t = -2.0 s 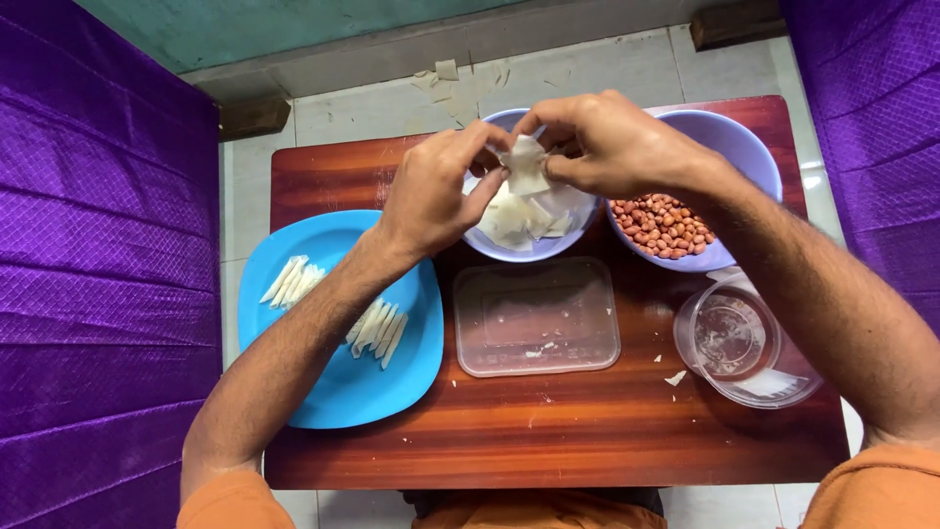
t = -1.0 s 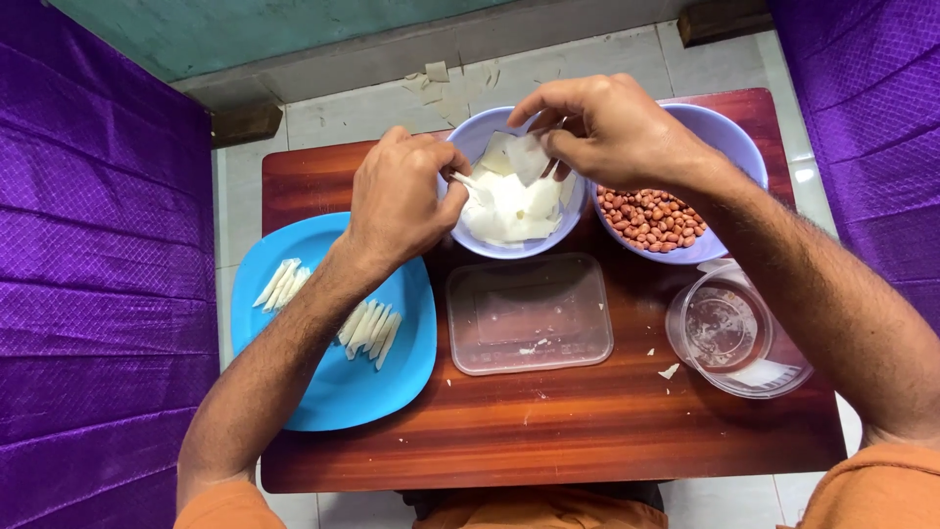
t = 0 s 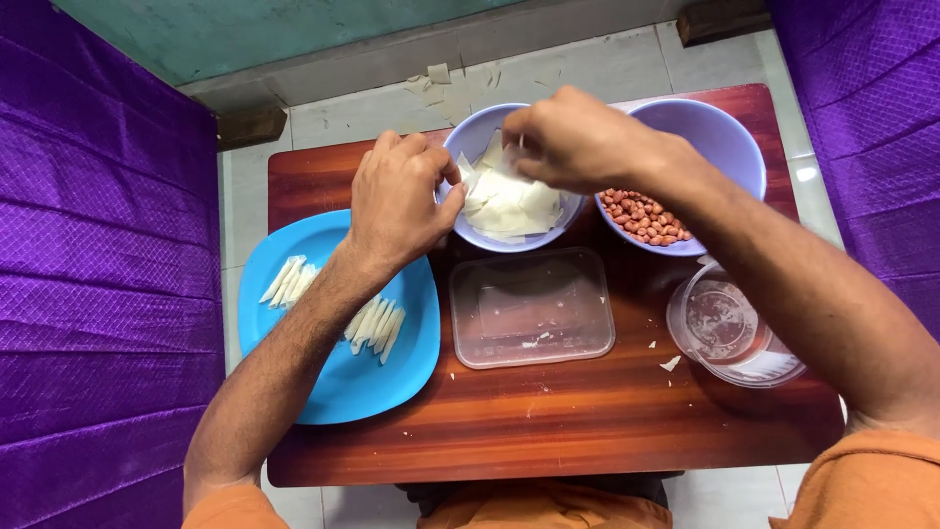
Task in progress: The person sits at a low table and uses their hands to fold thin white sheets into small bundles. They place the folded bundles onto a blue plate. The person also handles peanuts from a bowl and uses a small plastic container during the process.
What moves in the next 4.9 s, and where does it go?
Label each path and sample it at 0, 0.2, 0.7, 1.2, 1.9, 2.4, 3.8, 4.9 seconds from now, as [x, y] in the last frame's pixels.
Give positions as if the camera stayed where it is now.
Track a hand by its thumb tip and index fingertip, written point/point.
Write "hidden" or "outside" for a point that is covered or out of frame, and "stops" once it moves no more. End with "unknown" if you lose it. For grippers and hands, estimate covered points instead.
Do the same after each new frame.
thin white pastry sheet: [464, 172] [468, 176] [474, 181] [492, 169] [472, 187] [504, 170] hidden [495, 157]
left hand: [454, 185]/[445, 186] [450, 189]/[448, 185] [454, 187]/[452, 181] [481, 178]/[475, 173] [477, 193]/[471, 182] [498, 184]/[494, 175] [480, 182]/[484, 166] [498, 168]/[499, 153]
right hand: [526, 168]/[518, 160] [535, 166]/[511, 132] [505, 190]/[510, 187] [532, 177]/[508, 165] [524, 198]/[527, 194] [537, 171]/[531, 165] [538, 172]/[528, 169] [520, 168]/[523, 165]

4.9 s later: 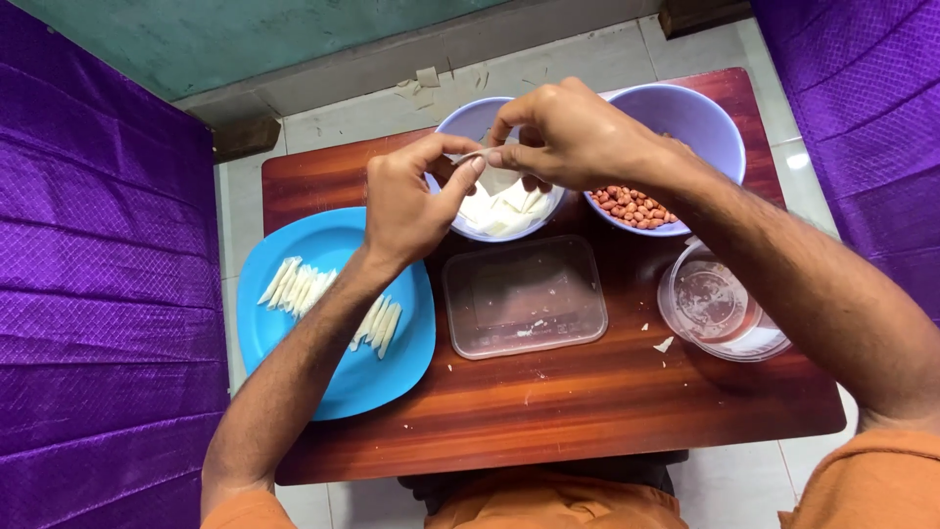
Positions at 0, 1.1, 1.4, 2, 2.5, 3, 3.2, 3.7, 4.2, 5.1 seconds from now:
thin white pastry sheet: [473, 156] [509, 286] [503, 296] [507, 290] [500, 312] [488, 306] [492, 299] [492, 294] [496, 285] [490, 294]
left hand: [476, 166]/[476, 152] [502, 305]/[509, 280] [492, 312]/[498, 290] [490, 308]/[485, 287] [490, 306]/[498, 294] [491, 312]/[486, 298] [487, 299]/[478, 279] [496, 303]/[491, 281] [483, 289]/[495, 259] [497, 305]/[491, 260]
right hand: [497, 166]/[501, 163] [536, 289]/[522, 281] [533, 294]/[514, 276] [531, 286]/[516, 266] [518, 308]/[507, 295] [520, 319]/[507, 316] [524, 297]/[509, 277] [516, 301]/[507, 284] [512, 298]/[506, 272] [507, 297]/[498, 265]

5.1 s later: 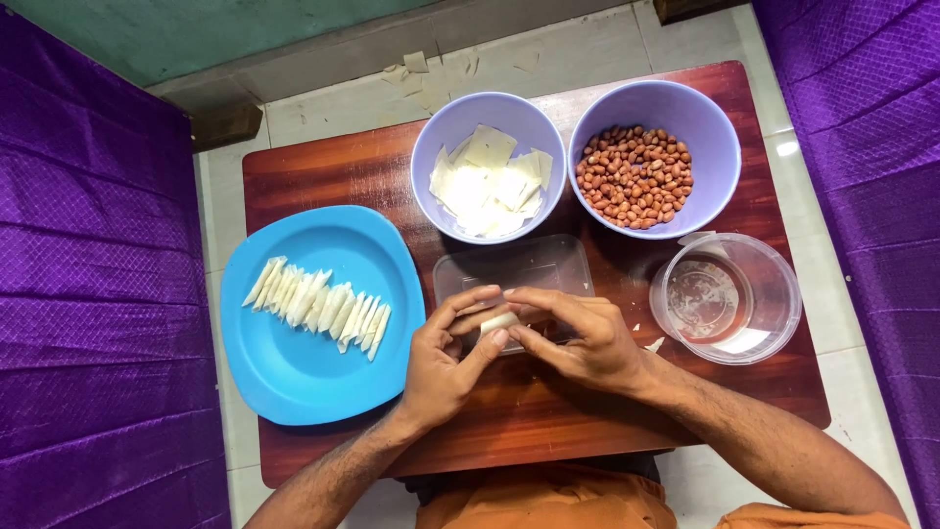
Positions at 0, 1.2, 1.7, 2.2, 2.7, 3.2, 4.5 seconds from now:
thin white pastry sheet: [498, 323] [498, 321] [513, 345] [504, 323] [512, 321] [510, 309] [507, 312]
left hand: [505, 335]/[497, 285] [496, 330]/[487, 318] [502, 337]/[514, 330] [502, 338]/[507, 328] [492, 333]/[492, 314] [485, 326]/[480, 309] [496, 344]/[488, 340]
right hand: [515, 326]/[506, 294] [510, 341]/[504, 344] [526, 324]/[536, 354] [516, 330]/[508, 318] [534, 317]/[519, 307] [540, 307]/[527, 292] [522, 338]/[516, 334]

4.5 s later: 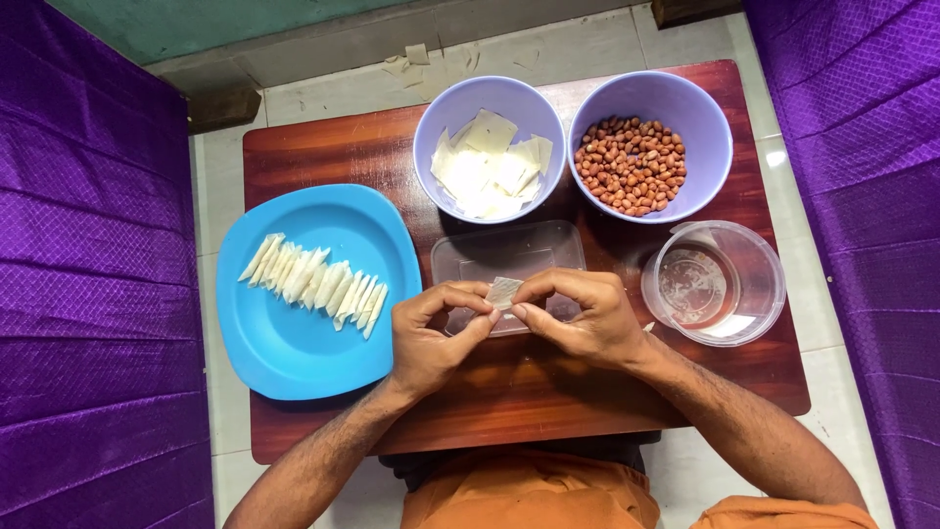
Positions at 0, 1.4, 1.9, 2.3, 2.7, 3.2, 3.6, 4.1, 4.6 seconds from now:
thin white pastry sheet: [504, 292] [511, 269] [515, 278] [515, 284] stops
left hand: [494, 316]/[487, 310] [514, 309]/[512, 282] [524, 320]/[524, 298] [585, 251]/[588, 236] [598, 192]/[606, 173] [599, 168]/[609, 158] [618, 131]/[626, 125] [629, 134]/[615, 125] [614, 124]/[616, 120]
right hand: [519, 309]/[514, 304] [527, 290]/[533, 284] [604, 243]/[602, 227] [633, 204]/[612, 165] [647, 172]/[638, 156] [674, 154]/[665, 140] [673, 169]/[667, 164] [672, 157]/[662, 159] [658, 176]/[647, 167]

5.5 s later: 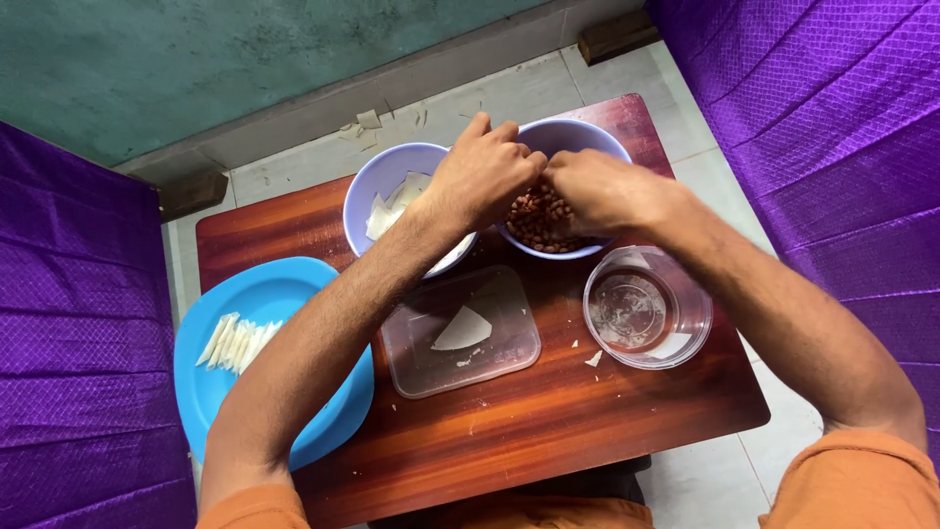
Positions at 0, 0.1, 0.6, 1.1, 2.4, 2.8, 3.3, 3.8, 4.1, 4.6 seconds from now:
left hand: [510, 171]/[526, 164] [513, 171]/[526, 165] [514, 172]/[527, 167] [521, 177]/[530, 171] [513, 172]/[526, 168] [537, 195]/[543, 177] [543, 206]/[548, 200] [537, 178]/[551, 179] [537, 186]/[552, 182] [531, 185]/[549, 184]
right hand: [567, 224]/[559, 193] [565, 217]/[556, 192] [578, 173]/[565, 166] [577, 167]/[557, 161] [539, 220]/[545, 208] [580, 171]/[562, 162] [589, 166]/[570, 160] [591, 173]/[571, 165] [593, 174]/[571, 160] [583, 176]/[564, 161]

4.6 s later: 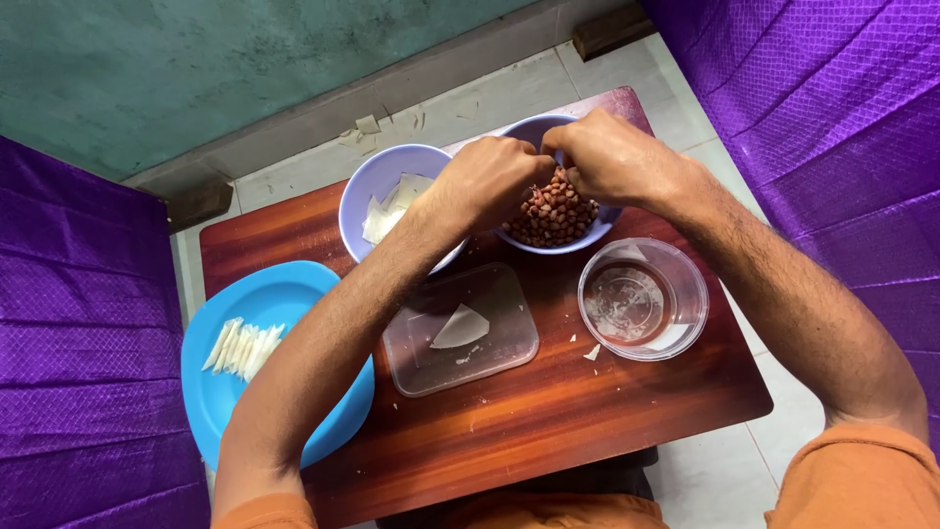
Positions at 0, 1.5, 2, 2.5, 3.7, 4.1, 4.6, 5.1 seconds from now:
small handful of peanuts: [558, 166] [543, 177] [515, 198] hidden hidden hidden hidden hidden
left hand: [521, 182]/[540, 181] [518, 197]/[526, 190] [503, 184]/[499, 195] [446, 340]/[444, 330] [443, 343]/[440, 344] stops
right hand: [571, 172]/[552, 157] [558, 186]/[562, 178] [531, 197]/[517, 204] [466, 335]/[465, 329] [462, 347]/[461, 344] [461, 338]/[459, 336] [457, 342]/[451, 337] [454, 339]/[449, 334]

